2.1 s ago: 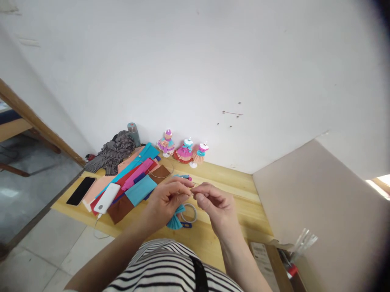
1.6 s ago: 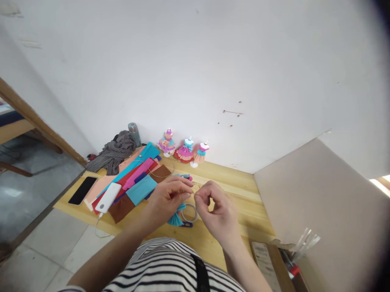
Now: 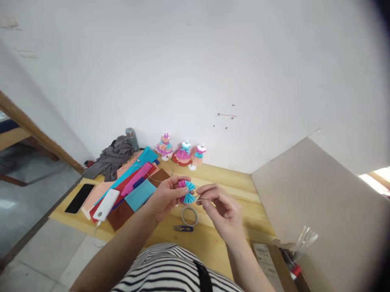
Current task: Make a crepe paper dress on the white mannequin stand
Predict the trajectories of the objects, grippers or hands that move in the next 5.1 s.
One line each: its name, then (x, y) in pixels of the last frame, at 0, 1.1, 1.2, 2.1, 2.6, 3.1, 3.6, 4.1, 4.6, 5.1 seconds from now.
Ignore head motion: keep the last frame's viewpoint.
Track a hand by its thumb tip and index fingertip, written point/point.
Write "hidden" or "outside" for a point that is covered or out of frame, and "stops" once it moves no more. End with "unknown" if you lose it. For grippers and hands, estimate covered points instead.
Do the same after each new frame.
pink and blue pleated paper rosette: (186, 192) (192, 193) (192, 193) (194, 198) (195, 194) (193, 197) (195, 199) (197, 189) (198, 194) (199, 198)
left hand: (192, 188)/(191, 179) (197, 190)/(196, 179) (198, 191)/(197, 180) (202, 197)/(200, 183) (203, 195)/(202, 182) (204, 202)/(203, 184) (205, 203)/(205, 186) (205, 186)/(201, 178) (207, 195)/(203, 185) (210, 202)/(206, 191)
right hand: (203, 198)/(202, 206) (204, 191)/(201, 198) (204, 191)/(201, 198) (204, 193)/(200, 190) (207, 194)/(207, 202) (204, 199)/(210, 204) (210, 200)/(210, 201) (207, 201)/(206, 198) (211, 196)/(209, 205) (212, 198)/(208, 203)

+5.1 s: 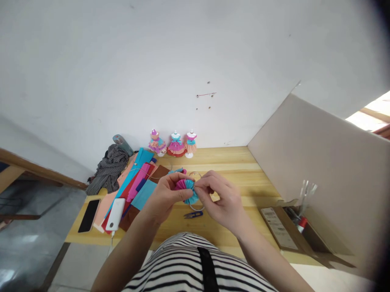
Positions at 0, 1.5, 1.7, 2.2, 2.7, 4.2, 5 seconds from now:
pink and blue pleated paper rosette: (186, 191) (188, 185) (189, 183) (185, 183) (186, 182) (188, 180) (185, 181)
left hand: (196, 192)/(193, 181) (192, 181)/(191, 172) (186, 175)/(189, 171) (189, 181)/(186, 173) (190, 180)/(186, 171) (183, 175)/(183, 166) (188, 181)/(188, 181)
right hand: (199, 186)/(195, 193) (201, 187)/(200, 194) (202, 185)/(202, 193) (202, 188)/(197, 187) (199, 185)/(196, 183) (200, 182)/(199, 191) (198, 184)/(193, 172)

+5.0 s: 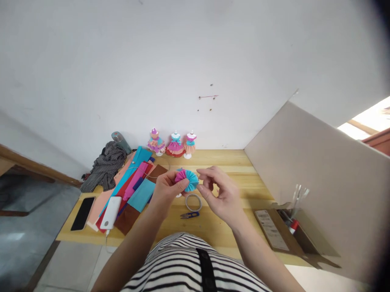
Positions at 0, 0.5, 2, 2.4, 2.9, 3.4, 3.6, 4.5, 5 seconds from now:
left hand: (191, 180)/(190, 181) (193, 183)/(193, 182) (190, 179)/(190, 170) (190, 178)/(190, 175) (191, 177)/(189, 171) (190, 177)/(189, 171) (190, 177)/(189, 174) (188, 176)/(188, 174) (190, 175)/(188, 178)
right hand: (200, 184)/(196, 171) (196, 183)/(191, 171) (196, 181)/(193, 166) (194, 178)/(194, 164) (192, 181)/(192, 164) (190, 187)/(193, 161) (193, 183)/(191, 167) (188, 181)/(192, 180) (190, 181)/(194, 181)

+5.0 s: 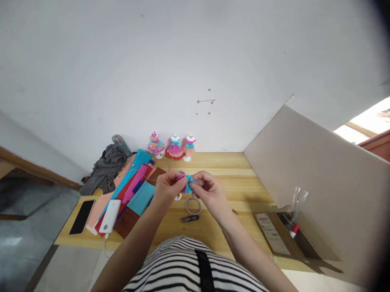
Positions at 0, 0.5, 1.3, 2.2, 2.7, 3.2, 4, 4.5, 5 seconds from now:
pink and blue pleated paper rosette: (186, 182) (189, 181) (167, 198) (158, 210) (160, 209) (160, 209) (160, 209) (160, 209) hidden
white tape roll: (193, 206) (193, 206) (193, 206) (193, 206) (193, 201) (197, 194) (258, 150) (292, 158) (302, 148)
left hand: (188, 178)/(187, 181) (184, 179)/(186, 180) (171, 200)/(171, 201) (158, 206)/(158, 219) (172, 216)/(172, 225) (182, 223)/(186, 225) (230, 173)/(234, 174) (228, 166)/(234, 162) (233, 165)/(238, 173)
right hand: (188, 184)/(192, 183) (193, 179)/(195, 181) (170, 198)/(172, 196) (189, 213)/(191, 216) (191, 211)/(192, 208) (197, 201)/(196, 201) (249, 169)/(232, 156) (278, 161)/(264, 158) (277, 156)/(264, 154)

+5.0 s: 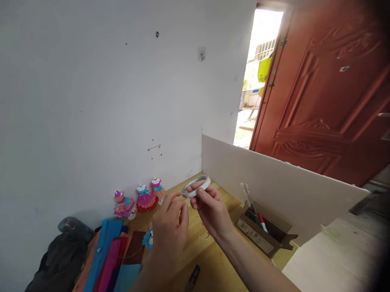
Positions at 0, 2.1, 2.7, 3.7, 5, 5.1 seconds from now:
white tape roll: (196, 187) (149, 233) (154, 227) (155, 229) (160, 227) (160, 226)
blue thread snips: (193, 278) (201, 255) (175, 254) (152, 250) (137, 251) (136, 251)
left hand: (184, 205)/(189, 210) (149, 254)/(146, 267) (157, 251)/(154, 262) (162, 253)/(159, 268) stops
right hand: (199, 189)/(195, 188) (199, 248)/(210, 255) (181, 240)/(180, 261) (166, 240)/(174, 258) (167, 239)/(178, 255) (167, 239)/(177, 256)

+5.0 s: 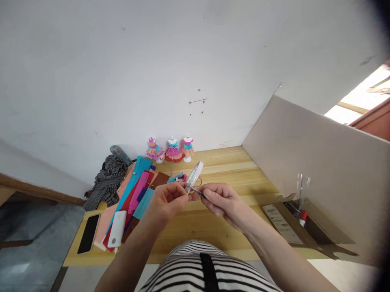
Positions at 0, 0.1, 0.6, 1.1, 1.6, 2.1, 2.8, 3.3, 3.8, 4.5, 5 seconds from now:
white tape roll: (195, 175) (195, 175) (195, 175) (192, 174) (192, 181) (187, 178) (201, 200) (194, 204) (188, 204) stops
blue thread snips: hidden hidden hidden (200, 198) (202, 195) (206, 226) stops
short strip of tape: hidden hidden hidden hidden hidden hidden (148, 192) (148, 210) (177, 201) (186, 207) (198, 211)
left hand: (193, 196)/(188, 202) (193, 196)/(187, 203) (194, 197)/(190, 205) (188, 193)/(185, 199) (180, 192)/(176, 198) (172, 192)/(169, 197) (154, 195)/(151, 203) (147, 206)/(146, 212) (175, 202)/(172, 210) (184, 208)/(185, 214) (172, 195)/(171, 184)
right hand: (202, 188)/(207, 204) (202, 188)/(206, 205) (202, 191)/(197, 202) (198, 198)/(189, 193) (205, 199)/(201, 196) (203, 199)/(200, 195) (209, 203)/(202, 196) (202, 216)/(194, 210) (187, 201)/(181, 196) (190, 203)/(193, 211) (200, 209)/(203, 215)

